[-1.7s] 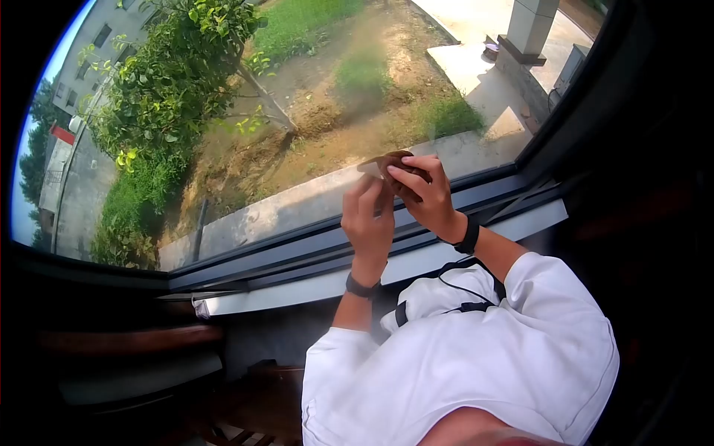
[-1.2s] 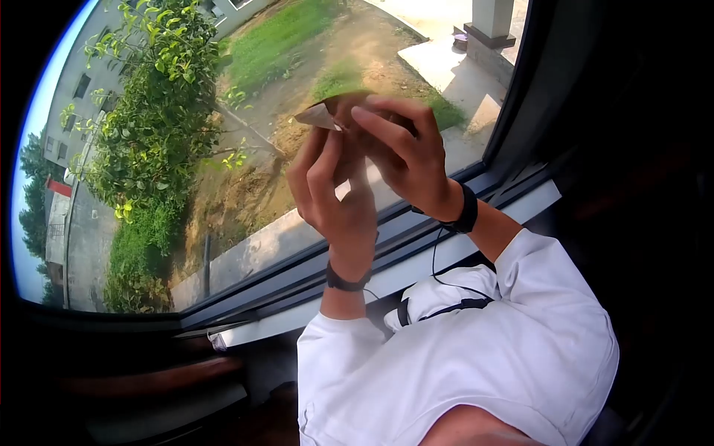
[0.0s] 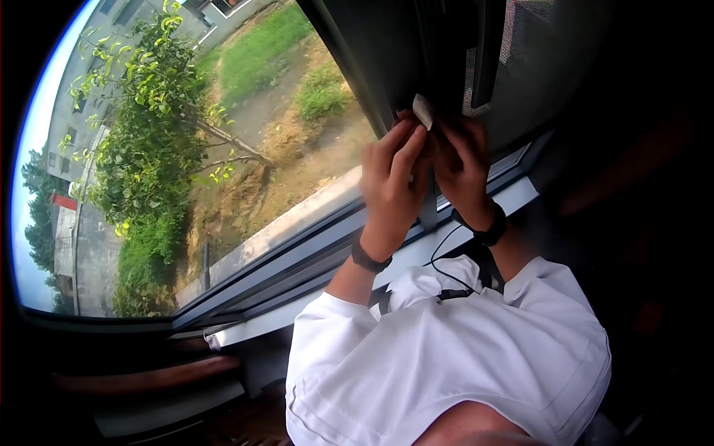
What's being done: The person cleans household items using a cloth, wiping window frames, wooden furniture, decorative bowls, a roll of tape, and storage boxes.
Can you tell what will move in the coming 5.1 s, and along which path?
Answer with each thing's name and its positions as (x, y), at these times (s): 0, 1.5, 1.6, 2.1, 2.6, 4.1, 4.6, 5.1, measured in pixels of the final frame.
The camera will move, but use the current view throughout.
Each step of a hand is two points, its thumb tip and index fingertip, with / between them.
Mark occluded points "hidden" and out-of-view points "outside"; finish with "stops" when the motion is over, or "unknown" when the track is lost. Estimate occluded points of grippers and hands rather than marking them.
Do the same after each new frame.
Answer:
brown cloth with white tag: (424, 136) (466, 174) (468, 172) (483, 168) (553, 131) (648, 71) (607, 133) (658, 274)
left hand: (420, 150)/(421, 126) (469, 188)/(469, 172) (469, 188)/(469, 171) (484, 183)/(484, 166) (554, 136)/(552, 119) (640, 67)/(645, 55) (604, 138)/(607, 127) (650, 267)/(663, 265)
right hand: (432, 143)/(438, 118) (471, 179)/(471, 165) (473, 177)/(474, 163) (488, 173)/(487, 158) (551, 134)/(550, 120) (643, 72)/(652, 65) (606, 139)/(614, 131) (648, 273)/(660, 276)

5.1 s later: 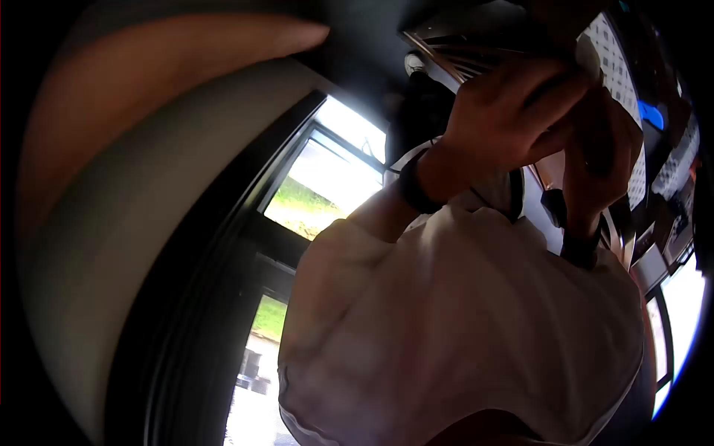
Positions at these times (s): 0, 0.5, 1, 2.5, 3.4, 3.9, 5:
brown cloth with white tag: (588, 95) (561, 33) outside (570, 27) outside hidden outside
left hand: (561, 123)/(581, 81) (551, 48)/outside outside (559, 7)/(607, 59) outside unknown
right hand: (565, 113)/(595, 85) (556, 62)/(572, 16) (533, 11)/outside (540, 22)/(582, 74) outside outside outside

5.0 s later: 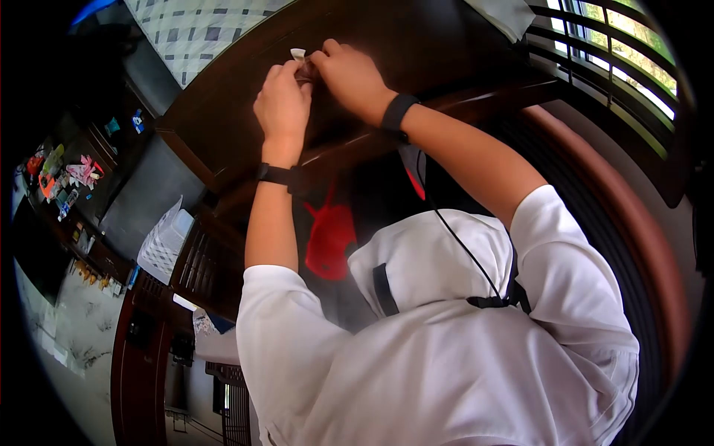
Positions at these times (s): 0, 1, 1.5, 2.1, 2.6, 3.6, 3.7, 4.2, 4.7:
brown cloth with white tag: (306, 70) (445, 61) (367, 87) (359, 102) (230, 162) (215, 120) (233, 139) (235, 201) (267, 186)
left hand: (305, 82)/(300, 66) (437, 69)/(439, 58) (357, 99)/(363, 86) (358, 112)/(354, 103) (232, 171)/(230, 159) (212, 125)/(210, 115) (230, 147)/(228, 136) (238, 213)/(226, 200) (271, 203)/(253, 189)
right hand: (319, 71)/(319, 64) (457, 70)/(451, 55) (382, 97)/(377, 89) (368, 103)/(368, 102) (241, 163)/(241, 161) (222, 124)/(223, 117) (239, 147)/(232, 135) (251, 206)/(236, 194) (286, 191)/(262, 181)

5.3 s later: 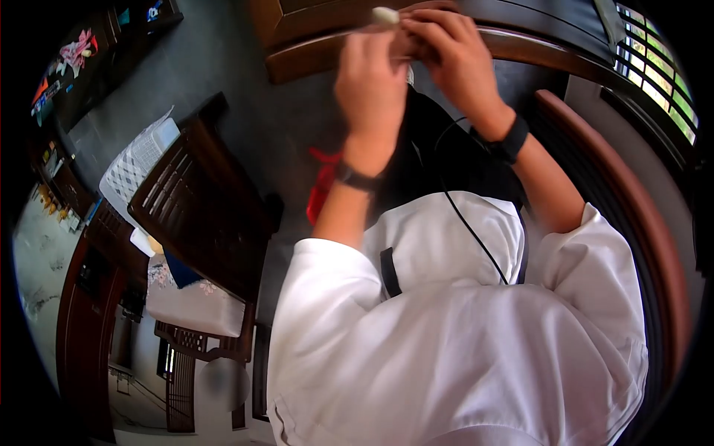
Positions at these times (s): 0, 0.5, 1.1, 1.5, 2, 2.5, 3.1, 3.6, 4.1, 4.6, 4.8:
brown cloth with white tag: (404, 36) (413, 50) (186, 196) (181, 279) (172, 258) (196, 272) (170, 255) (206, 281) (209, 305) (241, 368) (239, 364)
left hand: (402, 56)/(393, 35) (401, 67)/(387, 51) (197, 197)/(181, 202) (185, 275)/(181, 281) (183, 259)/(174, 264) (210, 275)/(201, 278) (183, 259)/(175, 262) (216, 281)/(212, 285) (215, 306)/(210, 308) (247, 366)/(243, 373) (244, 359)/(240, 364)
right hand: (427, 45)/(410, 22) (422, 59)/(403, 39) (192, 189)/(174, 194) (182, 278)/(176, 282) (177, 253)/(172, 262) (198, 277)/(195, 280) (181, 249)/(173, 256) (208, 284)/(205, 288) (209, 302)/(207, 307) (244, 367)/(239, 371) (240, 365)/(235, 368)

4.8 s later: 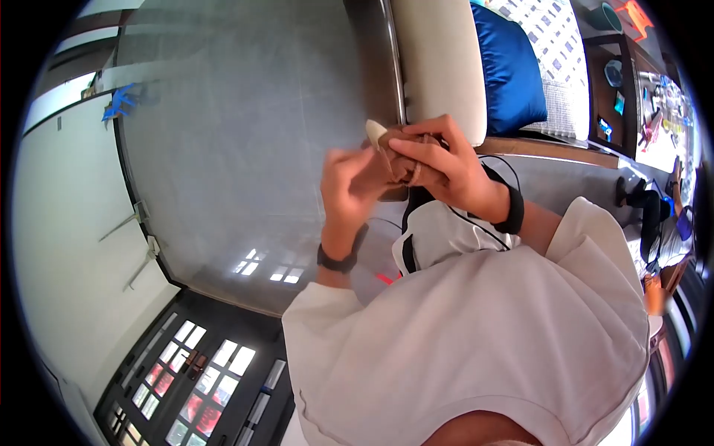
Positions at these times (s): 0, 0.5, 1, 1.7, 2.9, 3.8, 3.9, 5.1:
brown cloth with white tag: (399, 159) (360, 40) (385, 153) (389, 177) (377, 82) hidden hidden outside
left hand: (392, 170)/(370, 149) (367, 54)/(338, 28) (385, 170)/(377, 126) (376, 177)/(397, 151) (368, 75)/(400, 59) unknown
right hand: (405, 169)/(396, 144) (384, 43)/(377, 17) (395, 165)/(400, 124) (385, 188)/(414, 170) (376, 99)/(402, 83) unknown

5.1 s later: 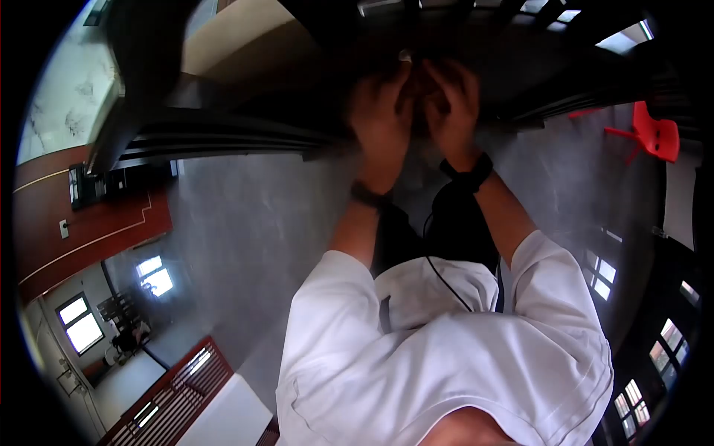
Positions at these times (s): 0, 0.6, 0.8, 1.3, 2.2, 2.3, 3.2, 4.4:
brown cloth with white tag: (421, 84) (361, 112) (339, 102) (427, 102) (343, 117) (349, 119) (399, 108) (467, 101)
left hand: (401, 92)/(404, 65) (353, 115)/(349, 103) (339, 103)/(327, 96) (416, 106)/(420, 99) (342, 120)/(332, 111) (347, 125)/(338, 114) (393, 115)/(390, 102) (451, 106)/(461, 92)
right hand: (432, 92)/(425, 65) (370, 111)/(361, 110) (354, 101)/(343, 99) (429, 102)/(434, 93) (346, 124)/(341, 110) (354, 119)/(345, 112) (402, 109)/(402, 102) (465, 101)/(471, 94)

